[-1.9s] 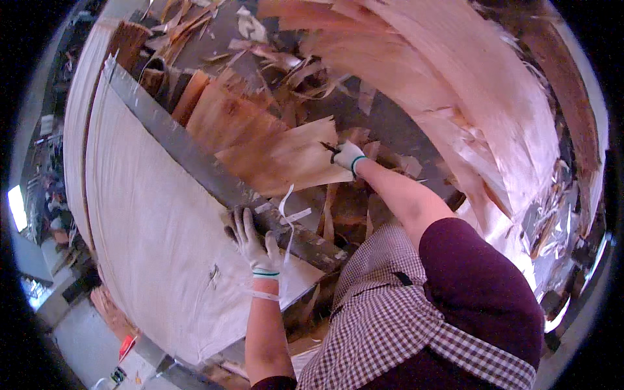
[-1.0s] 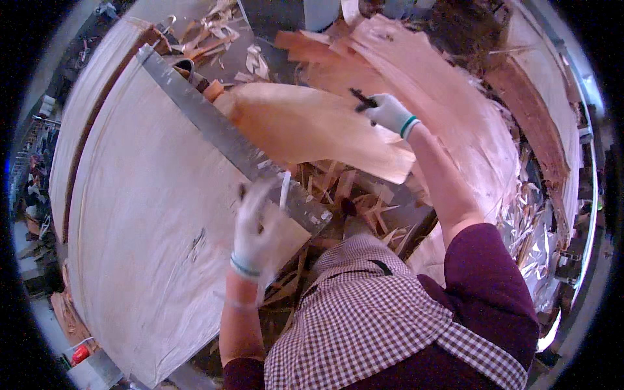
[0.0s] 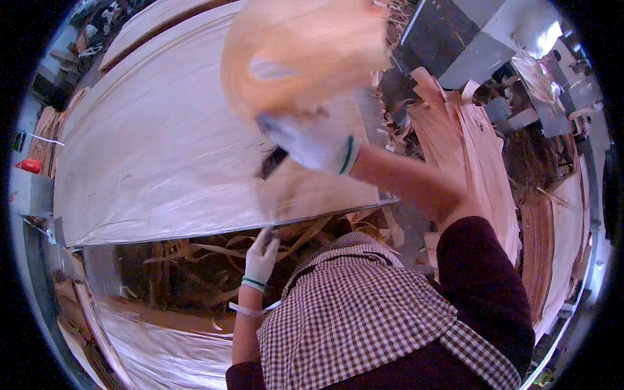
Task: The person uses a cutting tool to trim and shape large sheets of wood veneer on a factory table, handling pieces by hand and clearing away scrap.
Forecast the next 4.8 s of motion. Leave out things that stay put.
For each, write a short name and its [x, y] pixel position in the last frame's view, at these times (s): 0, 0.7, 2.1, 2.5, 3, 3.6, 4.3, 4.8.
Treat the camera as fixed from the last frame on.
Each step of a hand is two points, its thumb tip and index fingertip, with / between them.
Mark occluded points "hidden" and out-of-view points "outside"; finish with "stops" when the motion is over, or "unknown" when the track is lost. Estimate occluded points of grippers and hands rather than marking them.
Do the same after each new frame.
black utility knife: [276, 156] [312, 172] [328, 173] [300, 188] [325, 179] [299, 179] [270, 182] [354, 170]
tan veneer patch sheet: [302, 54] [271, 152] [268, 155] [266, 158] [274, 154] [270, 150] [263, 155] [280, 158]
thin white tape strip: [255, 311] [259, 262] [253, 251] [252, 252] [257, 254] [257, 266] [242, 228] [258, 236]
left hand: [273, 241]/[269, 227] [237, 190]/[249, 184] [247, 188]/[254, 188] [238, 194]/[244, 192] [248, 192]/[253, 190] [236, 195]/[233, 191] [226, 176]/[209, 168] [257, 175]/[240, 160]
right hand: [282, 136]/[266, 123] [308, 186]/[302, 180] [320, 180]/[316, 178] [307, 192]/[302, 183] [321, 188]/[317, 183] [300, 184]/[299, 175] [279, 186]/[283, 182] [368, 171]/[364, 168]

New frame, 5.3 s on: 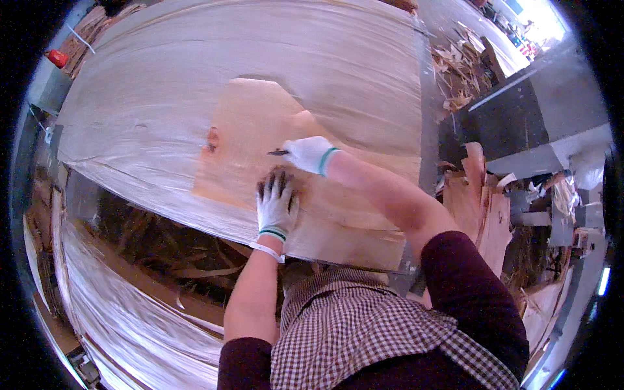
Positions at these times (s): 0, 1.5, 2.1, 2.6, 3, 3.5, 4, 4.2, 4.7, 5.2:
black utility knife: [281, 153] [376, 201] [376, 196] [333, 296] [303, 309] [387, 277] [490, 308] [500, 326] [483, 334] [449, 311]
thin white tape strip: [273, 253] [267, 191] [153, 290] [262, 324] [278, 324] [325, 275] [438, 322] [468, 326] [459, 334] [445, 297]
veneer offcut with a knot: hidden [237, 122] [157, 261] hidden hidden hidden hidden hidden hidden hidden
long tapered veneer strip: hidden hidden [332, 296] [332, 296] [332, 296] [307, 243] [311, 241] [340, 268] [369, 259] [374, 246]
left hand: [296, 196]/[289, 176] [300, 129]/[307, 123] [132, 287]/[128, 285] [269, 228]/[285, 195] [313, 208]/[324, 189] [252, 207]/[249, 187] [263, 216]/[253, 191] [314, 294]/[320, 286] [364, 293]/[376, 276] [397, 313]/[404, 305]
right hand: [291, 157]/[295, 154] [377, 190]/[372, 199] [374, 180]/[369, 187] [321, 307]/[314, 295] [290, 326]/[288, 305] [369, 284]/[363, 279] [486, 320]/[479, 315] [507, 330]/[504, 327] [490, 335]/[485, 328] [440, 314]/[439, 306]

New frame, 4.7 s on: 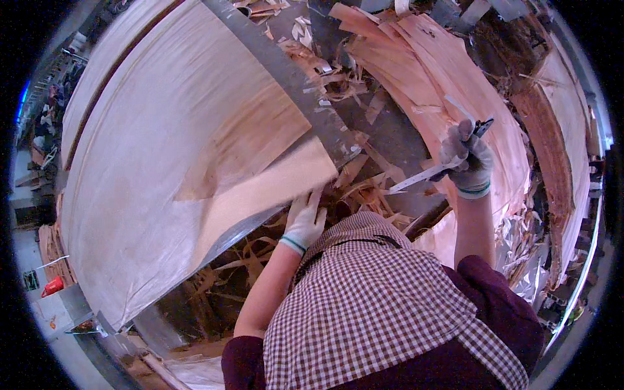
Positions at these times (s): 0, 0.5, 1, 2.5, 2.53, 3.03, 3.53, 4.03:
black utility knife: [466, 146] [400, 158] [368, 185] [264, 181] [258, 182] [261, 138] [292, 124] [385, 87]
thin white tape strip: [434, 172] [378, 149] [305, 157] [277, 102] stops
long tapered veneer strip: [265, 190] [265, 177] stops
left hand: [324, 212]/[319, 189] [352, 206]/[356, 193] [267, 132]/[272, 128] [246, 200]/[227, 181] [246, 206]/[227, 186] [261, 204]/[247, 183] [239, 145]/[231, 128] [265, 120]/[243, 112]
right hand: [476, 140]/[462, 138] [389, 170]/[381, 164] [357, 198]/[355, 186] [254, 193]/[260, 199] [248, 194]/[252, 199] [247, 147]/[256, 151] [275, 125]/[281, 130] [379, 90]/[375, 97]

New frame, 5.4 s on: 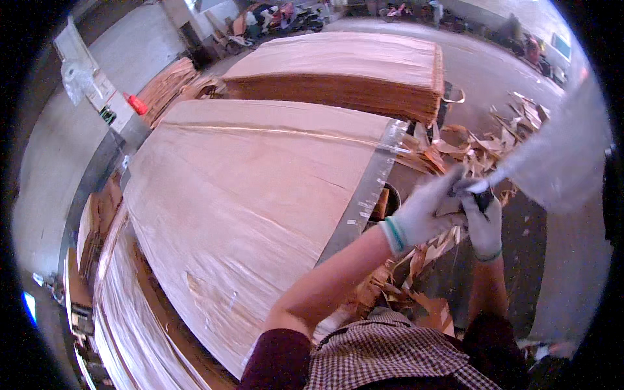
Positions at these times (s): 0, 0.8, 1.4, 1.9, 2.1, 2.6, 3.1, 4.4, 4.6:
black utility knife: [480, 197] [419, 228] [392, 207] [467, 171] [362, 310] [239, 362] [198, 359] [190, 304] [194, 302]
long white tape strip: [492, 179] [407, 228] [392, 204] [383, 237] [376, 259] [234, 385] [197, 363] [195, 286] [197, 290]
left hand: [460, 225]/[463, 166] [405, 239]/[406, 220] [394, 227]/[387, 204] [398, 248]/[393, 229] [357, 318]/[349, 290] outside [200, 368]/[196, 360] [203, 266]/[206, 257] [206, 273]/[209, 262]
right hand: [467, 191]/[461, 187] [413, 231]/[412, 225] [387, 209]/[392, 208] [455, 182]/[453, 180] [358, 316]/[356, 311] [236, 369]/[241, 368] [191, 361]/[194, 361] [186, 295]/[188, 296] [190, 298]/[193, 299]

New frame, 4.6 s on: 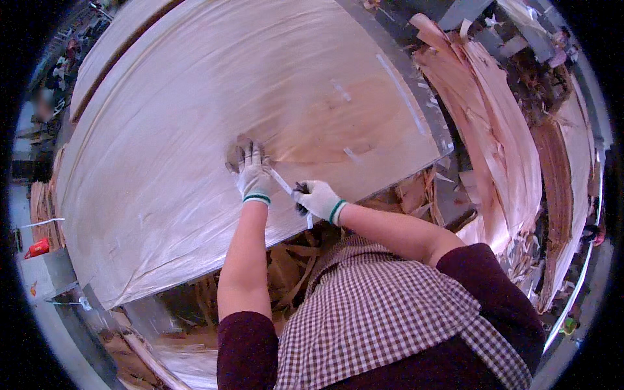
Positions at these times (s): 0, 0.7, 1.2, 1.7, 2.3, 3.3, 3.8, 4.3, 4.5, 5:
black utility knife: [302, 192] [314, 180] [331, 186] [323, 120] [328, 219] [178, 295] [126, 311] [115, 317] [111, 320] [91, 314]
long white tape strip: [283, 182] [290, 174] [317, 182] [329, 163] [319, 233] [180, 303] [128, 317] [116, 321] [112, 324] [92, 318]
left hand: [266, 156]/[255, 141] [265, 162]/[256, 144] [305, 168]/[294, 149] [309, 131]/[305, 114] [297, 257]/[294, 244] [201, 321]/[200, 316] [224, 350]/[227, 349] [165, 341]/[169, 341] [132, 334]/[134, 332] [133, 338]/[135, 338]
right hand: [292, 194]/[294, 197] [311, 181]/[316, 176] [328, 189]/[329, 184] [319, 126]/[321, 129] [329, 228]/[331, 229] [179, 300]/[181, 298] [127, 313]/[127, 313] [116, 321]/[117, 319] [112, 324]/[112, 322] [92, 318]/[92, 317]

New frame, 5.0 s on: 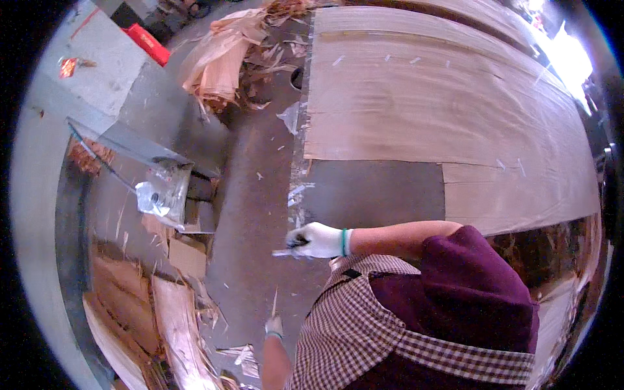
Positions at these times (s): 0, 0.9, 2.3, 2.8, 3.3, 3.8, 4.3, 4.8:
black utility knife: [296, 243] [298, 162] [280, 68] [264, 39] [281, 12] [266, 13] [255, 14] [213, 34]
bunch of curled veneer scraps: [222, 49] [222, 49] [222, 49] [222, 49] [222, 49] [242, 34] [241, 30] [213, 44]
left hand: [279, 318]/[278, 319] [199, 185]/[202, 181] [229, 85]/[231, 86] [226, 75]/[227, 70] [217, 64]/[216, 63] [227, 57]/[216, 54] [212, 57]/[209, 60] [212, 40]/[211, 42]
right hand: [295, 253]/[294, 250] [317, 153]/[311, 151] [273, 69]/[275, 72] [263, 37]/[264, 41] [279, 13]/[281, 15] [244, 33]/[247, 26] [255, 15]/[256, 16] [212, 32]/[213, 36]

